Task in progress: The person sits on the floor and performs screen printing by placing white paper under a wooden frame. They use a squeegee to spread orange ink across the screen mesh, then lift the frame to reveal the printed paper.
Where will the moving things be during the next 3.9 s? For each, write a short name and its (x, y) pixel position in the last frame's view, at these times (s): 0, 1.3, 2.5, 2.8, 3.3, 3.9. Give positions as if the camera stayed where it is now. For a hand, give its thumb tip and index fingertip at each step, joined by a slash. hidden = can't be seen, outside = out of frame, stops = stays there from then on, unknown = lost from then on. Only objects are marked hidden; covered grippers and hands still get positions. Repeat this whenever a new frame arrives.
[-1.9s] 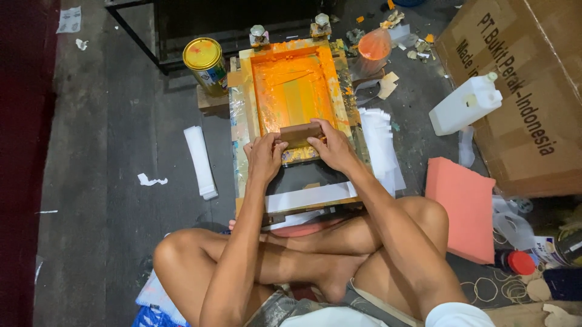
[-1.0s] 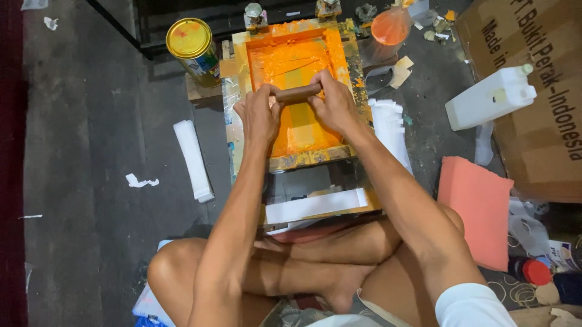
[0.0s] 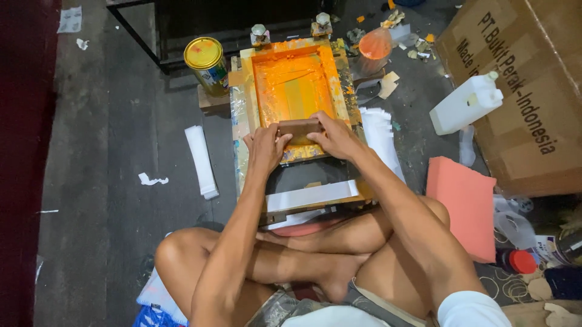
wooden squeegee: (299, 130) (298, 133) (295, 94) (295, 107) (301, 137) (300, 135)
left hand: (290, 137)/(281, 136) (288, 144)/(280, 141) (275, 102)/(280, 93) (277, 115)/(280, 105) (282, 145)/(284, 137) (290, 143)/(282, 138)
right hand: (311, 136)/(311, 123) (309, 137)/(310, 122) (310, 95)/(309, 85) (311, 109)/(311, 99) (315, 139)/(317, 127) (312, 137)/(316, 123)

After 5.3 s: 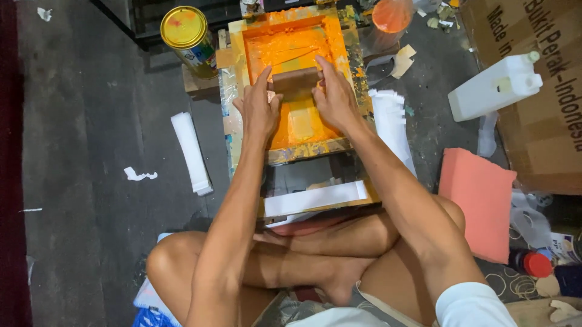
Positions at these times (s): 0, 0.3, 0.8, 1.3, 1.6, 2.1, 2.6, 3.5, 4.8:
wooden squeegee: (296, 83) (298, 95) (302, 125) (301, 128) (301, 130) (302, 130) (301, 130) (301, 128) (297, 108)
left hand: (278, 95)/(270, 69) (277, 101)/(281, 87) (284, 135)/(283, 113) (291, 138)/(284, 123) (290, 139)/(283, 125) (291, 140)/(284, 128) (290, 140)/(283, 128) (291, 143)/(283, 125) (275, 119)/(278, 104)
right hand: (315, 89)/(316, 57) (318, 99)/(305, 89) (324, 131)/(315, 111) (316, 132)/(320, 116) (315, 135)/(321, 118) (317, 136)/(323, 119) (317, 137)/(322, 120) (317, 137)/(321, 112) (322, 106)/(319, 104)

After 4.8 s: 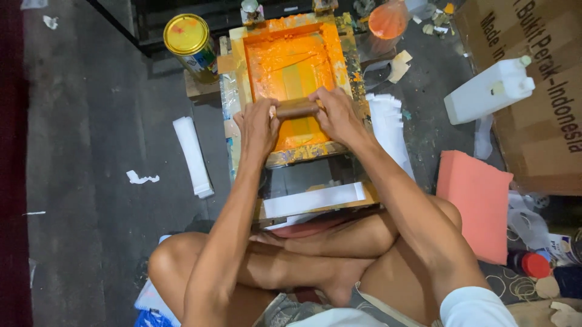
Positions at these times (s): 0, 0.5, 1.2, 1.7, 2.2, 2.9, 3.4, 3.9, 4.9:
wooden squeegee: (296, 109) (301, 134) (300, 131) (300, 131) (298, 113) (296, 94) (302, 128) (301, 132) (299, 133)
left hand: (275, 120)/(278, 106) (287, 144)/(282, 131) (286, 144)/(280, 134) (287, 145)/(278, 132) (285, 126)/(276, 108) (274, 104)/(277, 93) (278, 136)/(280, 123) (285, 143)/(279, 134) (286, 145)/(280, 137)
right hand: (321, 107)/(317, 105) (322, 140)/(319, 127) (318, 137)/(320, 121) (318, 138)/(320, 121) (317, 123)/(319, 99) (315, 97)/(304, 92) (321, 129)/(311, 125) (315, 138)/(317, 123) (315, 138)/(317, 125)

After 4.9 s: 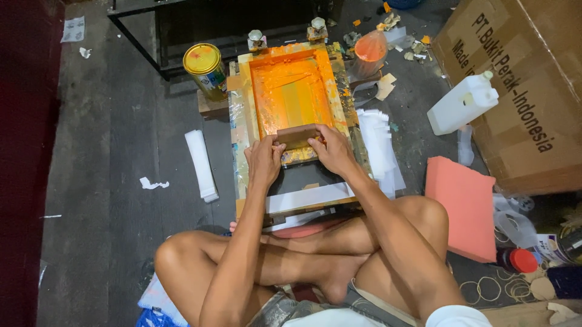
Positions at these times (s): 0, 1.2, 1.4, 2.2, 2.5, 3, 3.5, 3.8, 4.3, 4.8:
wooden squeegee: (296, 136) (290, 99) (291, 107) (298, 134) (299, 135) (298, 136) (299, 136) (298, 135) (298, 135) (297, 131)
left hand: (285, 147)/(280, 140) (274, 107)/(275, 97) (274, 116)/(278, 102) (287, 147)/(280, 141) (287, 148)/(280, 141) (284, 147)/(280, 145) (284, 147)/(279, 144) (284, 147)/(280, 144) (284, 146)/(279, 144) (283, 140)/(279, 139)
right hand: (310, 140)/(312, 129) (307, 97)/(306, 89) (305, 107)/(300, 105) (314, 136)/(315, 126) (315, 138)/(315, 127) (315, 140)/(316, 130) (315, 140)/(316, 131) (314, 140)/(316, 130) (314, 140)/(316, 130) (312, 136)/(315, 124)

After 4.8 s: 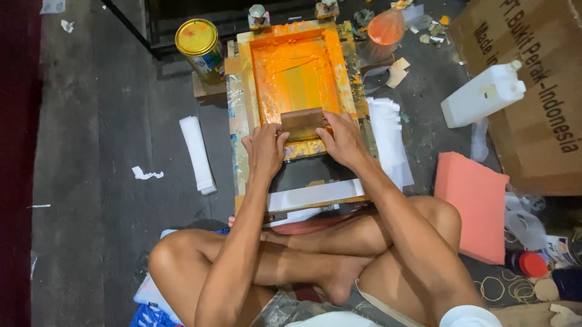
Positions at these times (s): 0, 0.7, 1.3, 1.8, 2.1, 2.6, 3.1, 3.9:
wooden squeegee: (302, 124) (298, 93) (305, 130) (304, 136) (304, 136) (303, 125) (298, 101) (298, 104)
left hand: (287, 134)/(281, 132) (276, 99)/(279, 90) (290, 139)/(292, 127) (295, 144)/(287, 140) (295, 144)/(287, 141) (291, 135)/(283, 128) (288, 113)/(280, 103) (276, 110)/(282, 101)
right hand: (319, 130)/(321, 117) (314, 94)/(309, 88) (320, 133)/(316, 125) (323, 142)/(318, 131) (322, 143)/(318, 131) (319, 136)/(320, 109) (312, 110)/(317, 81) (313, 107)/(312, 101)

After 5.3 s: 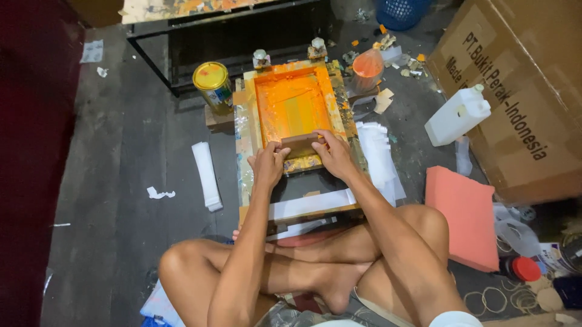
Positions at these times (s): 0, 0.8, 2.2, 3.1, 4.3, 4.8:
wooden squeegee: (299, 144) (320, 131) (335, 127) stops
wooden screen printing frame with orange ink: (293, 114) (293, 114) (293, 114) (291, 93) (289, 114) (278, 115)
white paper strip: hidden hidden hidden (297, 155) (277, 121) (195, 165)
left hand: (288, 149)/(281, 149) (291, 148)/(281, 141) (275, 178)/(259, 147) (257, 136)/(229, 113) (268, 177)/(246, 151) (189, 162)/(193, 167)
right hand: (313, 144)/(313, 133) (320, 146)/(333, 137) (328, 146)/(346, 124) (304, 175)/(304, 171) (290, 127)/(283, 125) (212, 179)/(195, 170)

